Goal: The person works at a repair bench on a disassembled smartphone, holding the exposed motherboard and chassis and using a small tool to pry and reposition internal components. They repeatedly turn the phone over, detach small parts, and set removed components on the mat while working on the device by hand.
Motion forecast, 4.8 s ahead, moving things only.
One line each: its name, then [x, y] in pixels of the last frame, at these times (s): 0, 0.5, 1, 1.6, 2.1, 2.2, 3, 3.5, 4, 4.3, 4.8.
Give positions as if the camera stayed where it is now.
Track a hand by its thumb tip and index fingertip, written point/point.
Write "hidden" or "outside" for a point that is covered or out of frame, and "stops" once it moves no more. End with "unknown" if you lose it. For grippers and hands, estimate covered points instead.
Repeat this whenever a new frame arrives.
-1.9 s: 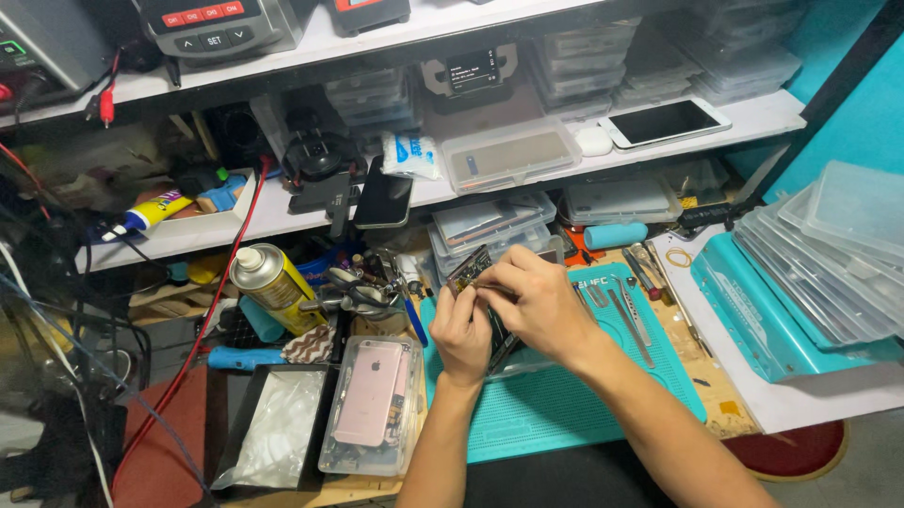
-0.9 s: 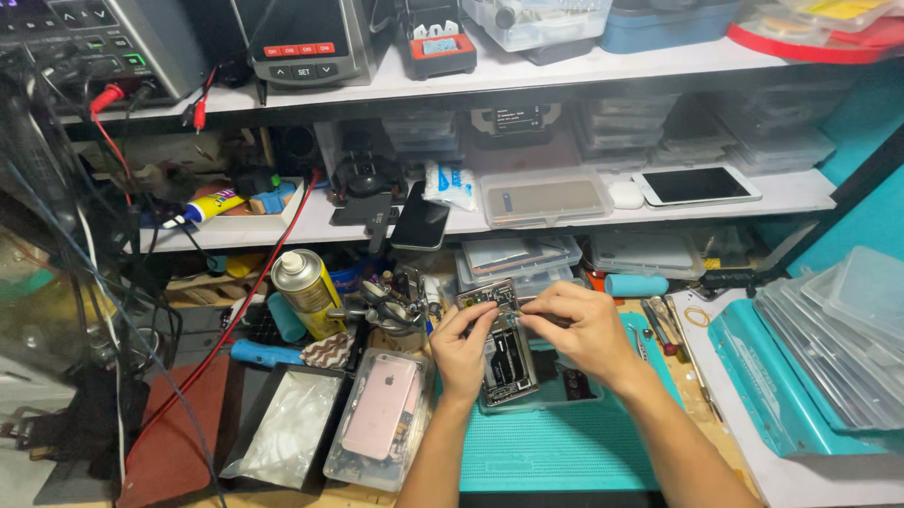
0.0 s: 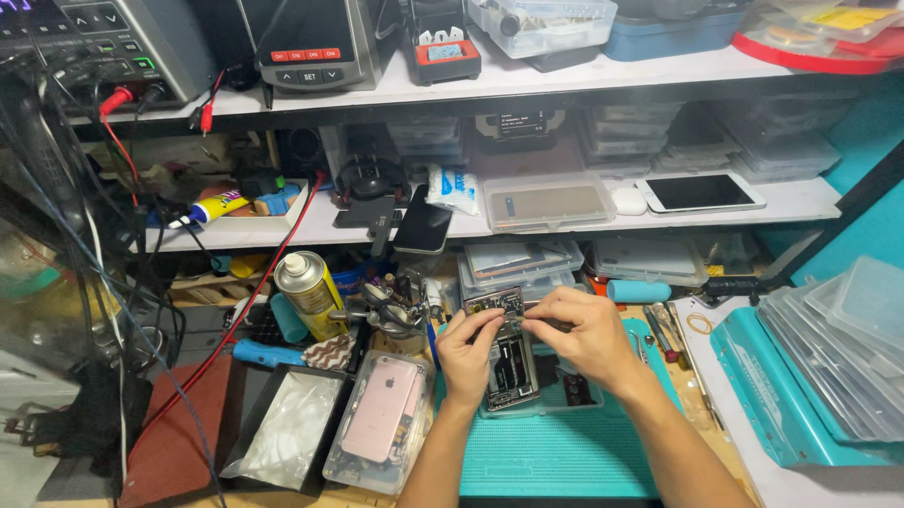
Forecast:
opened smartphone chassis: [506, 350] [508, 352] [511, 355] [506, 349] [506, 343] [509, 341] [503, 358] [505, 354] [509, 336] stops
thin metal pry tool: [537, 319] [542, 321] [546, 323] [554, 318] [555, 309] [568, 312] [551, 319] [555, 326] [560, 310] [571, 301] [562, 302]
left hand: [500, 319]/[499, 309] [508, 326]/[509, 314] [516, 330]/[517, 316] [512, 326]/[501, 301] [498, 322]/[496, 301] [496, 315]/[491, 297] [499, 324]/[482, 302] [503, 323]/[487, 301] [508, 312]/[497, 286] [512, 309]/[499, 283] [517, 318]/[497, 285]
right hand: [530, 325]/[528, 314] [537, 327]/[535, 317] [541, 330]/[539, 319] [554, 323]/[551, 314] [555, 318]/[554, 308] [558, 324]/[555, 305] [551, 324]/[552, 313] [541, 324]/[537, 309] [543, 313]/[548, 294] [552, 301]/[557, 285] [546, 303]/[544, 293]

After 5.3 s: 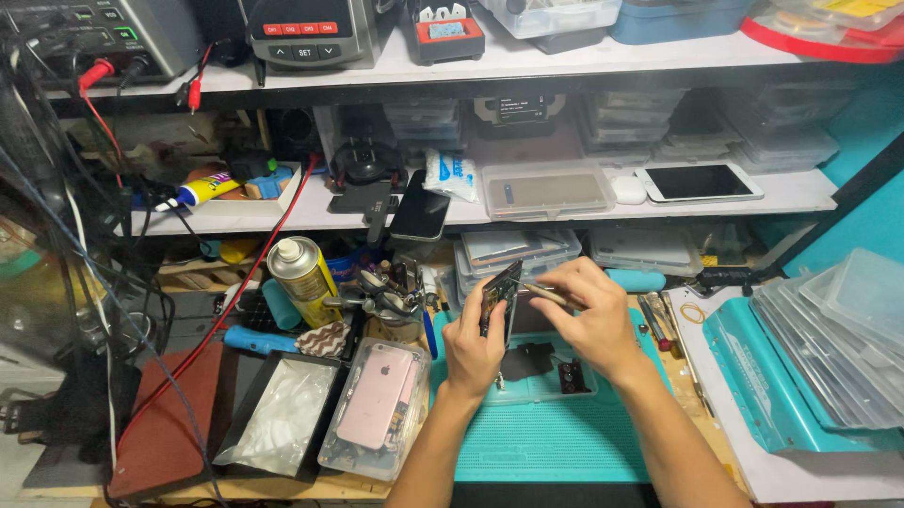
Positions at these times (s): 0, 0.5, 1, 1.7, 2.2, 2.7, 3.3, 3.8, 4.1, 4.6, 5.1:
opened smartphone chassis: [501, 316] [502, 315] [504, 316] [511, 335] [521, 340] [513, 339] [506, 338] [468, 306] [469, 310] [449, 305] [448, 306]
thin metal pry tool: [552, 296] [550, 294] [555, 298] [573, 276] [574, 280] [568, 285] [558, 291] [572, 304] [580, 333] [527, 348] [505, 342]
left hand: [501, 301]/[491, 276] [500, 301]/[489, 276] [502, 301]/[492, 277] [503, 297]/[497, 277] [517, 309]/[514, 278] [503, 308]/[512, 297] [495, 307]/[503, 298] [450, 295]/[453, 287] [452, 300]/[453, 289] [438, 310]/[431, 301] [438, 312]/[429, 301]
right hand: [539, 301]/[540, 281] [536, 290]/[538, 281] [532, 296]/[539, 283] [580, 278]/[566, 279] [549, 286]/[543, 285] [543, 290]/[542, 290] [531, 303]/[526, 298] [568, 309]/[563, 292] [571, 338]/[570, 329] [520, 356]/[519, 345] [495, 350]/[497, 343]

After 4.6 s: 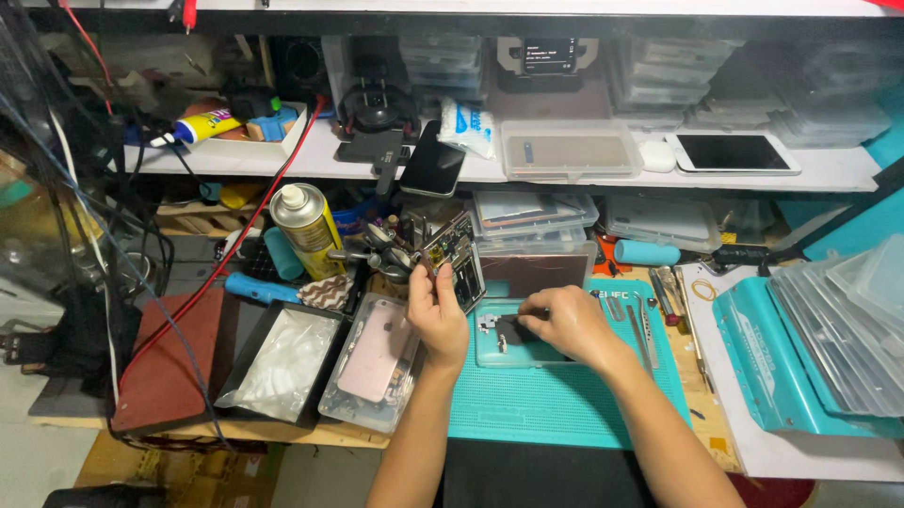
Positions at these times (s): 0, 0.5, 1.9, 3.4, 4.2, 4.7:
opened smartphone chassis: [456, 265] [455, 265] [523, 311] [524, 316] [521, 312] [525, 330]
thin metal pry tool: [531, 313] [510, 306] [588, 286] [576, 294] [575, 285] [581, 292]
left hand: [445, 269]/[438, 260] [445, 271]/[436, 260] [517, 286]/[525, 274] [528, 296]/[528, 291] [526, 295]/[512, 256] [520, 312]/[526, 270]
right hand: [524, 321]/[524, 310] [500, 313]/[501, 306] [576, 290]/[577, 279] [562, 299]/[559, 287] [568, 291]/[569, 276] [568, 277]/[561, 285]

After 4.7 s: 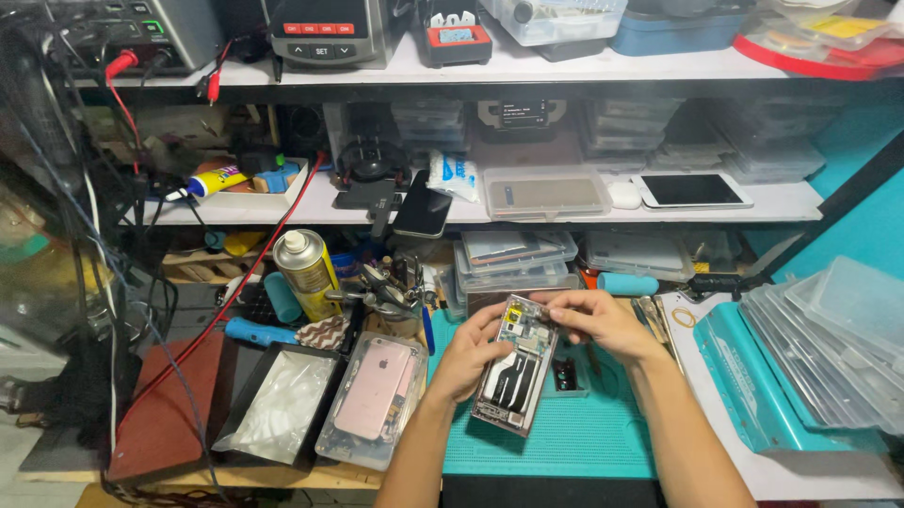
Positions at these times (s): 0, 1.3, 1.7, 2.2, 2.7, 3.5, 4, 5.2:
opened smartphone chassis: [517, 364] [472, 304] [453, 304] [440, 301] [456, 303] [484, 333] [458, 328] [493, 305]
thin metal pry tool: [568, 325] [560, 327] [566, 307] [542, 345] [556, 311] [555, 341] [529, 347] [556, 334]
black charging coil cover: hidden hidden [518, 359] [518, 359] [518, 359] [518, 359] [508, 362] [509, 323]
left hand: [511, 347]/[515, 306] [491, 330]/[490, 302] [478, 323]/[478, 305] [469, 327]/[472, 315] [489, 337]/[494, 321] [482, 331]/[485, 309] [456, 325]/[455, 301] [493, 295]/[483, 277]
right hand: [555, 311]/[549, 319] [551, 330]/[548, 312] [570, 314]/[562, 299] [536, 375]/[528, 341] [527, 318]/[519, 313] [541, 358]/[536, 330] [528, 376]/[525, 347] [539, 333]/[541, 327]

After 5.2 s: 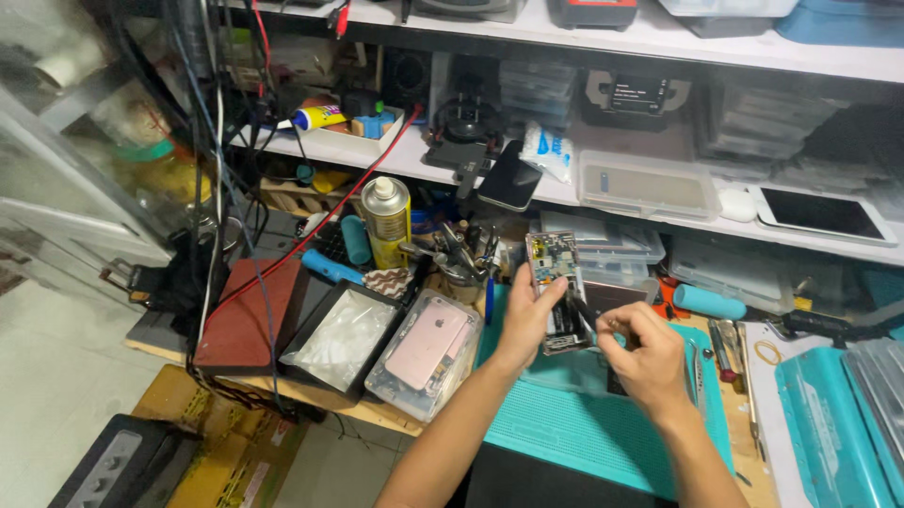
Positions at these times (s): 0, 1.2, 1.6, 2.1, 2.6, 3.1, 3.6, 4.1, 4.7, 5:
opened smartphone chassis: [559, 292] [577, 308] [574, 306] [577, 306] [575, 311] [576, 318] [577, 323] [575, 324] [567, 326] [561, 330]
thin metal pry tool: [621, 336] [627, 300] [618, 298] [619, 300] [615, 302] [634, 294] [629, 292] [629, 295] [623, 300] [614, 303]
black charging coil cover: [583, 312] [591, 322] [582, 320] [583, 322] [583, 328] [585, 330] [586, 335] [586, 335] [581, 341] [575, 346]
left hand: [561, 282]/[555, 262] [534, 281]/[568, 277] [535, 281]/[563, 270] [543, 284]/[567, 270] [560, 295]/[571, 277] [562, 300]/[574, 284] [557, 300]/[577, 289] [559, 300]/[577, 288] [571, 311]/[570, 294] [571, 307]/[568, 293]
right hand: [603, 330]/[607, 325] [602, 302]/[604, 304] [593, 300]/[596, 303] [593, 302]/[596, 305] [587, 303]/[597, 311] [601, 290]/[612, 293] [599, 294]/[604, 293] [598, 296]/[601, 296] [595, 305]/[597, 296] [585, 308]/[588, 304]

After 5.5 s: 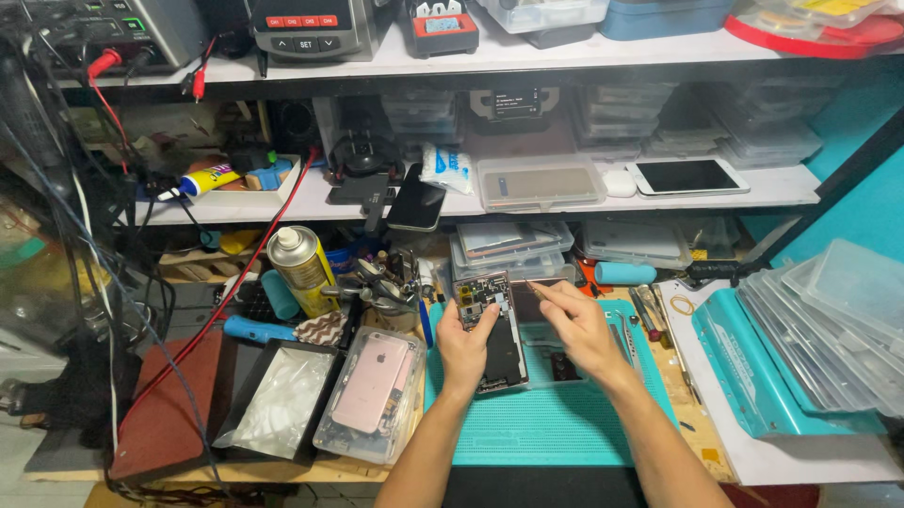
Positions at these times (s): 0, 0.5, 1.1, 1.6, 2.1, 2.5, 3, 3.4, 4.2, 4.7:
opened smartphone chassis: [492, 334] [496, 336] [498, 337] [505, 291] [492, 298] [489, 297] [487, 297] [489, 296] [498, 326] [499, 323]
thin metal pry tool: [548, 294] [532, 320] [531, 323] [546, 302] [537, 312] [528, 307] [532, 309] [529, 306] [548, 298] [540, 301]
left hand: [494, 306]/[486, 294] [497, 310]/[490, 297] [502, 311]/[493, 302] [510, 293]/[500, 296] [497, 300]/[489, 302] [496, 298]/[489, 301] [493, 298]/[485, 302] [495, 297]/[487, 299] stops
right hand: [541, 305]/[528, 281] [524, 321]/[520, 307] [522, 324]/[520, 312] [540, 302]/[539, 294] [522, 312]/[528, 299] [524, 306]/[525, 299] [516, 313]/[524, 293] [518, 306]/[522, 292] [517, 306]/[515, 300] [514, 300]/[517, 300]

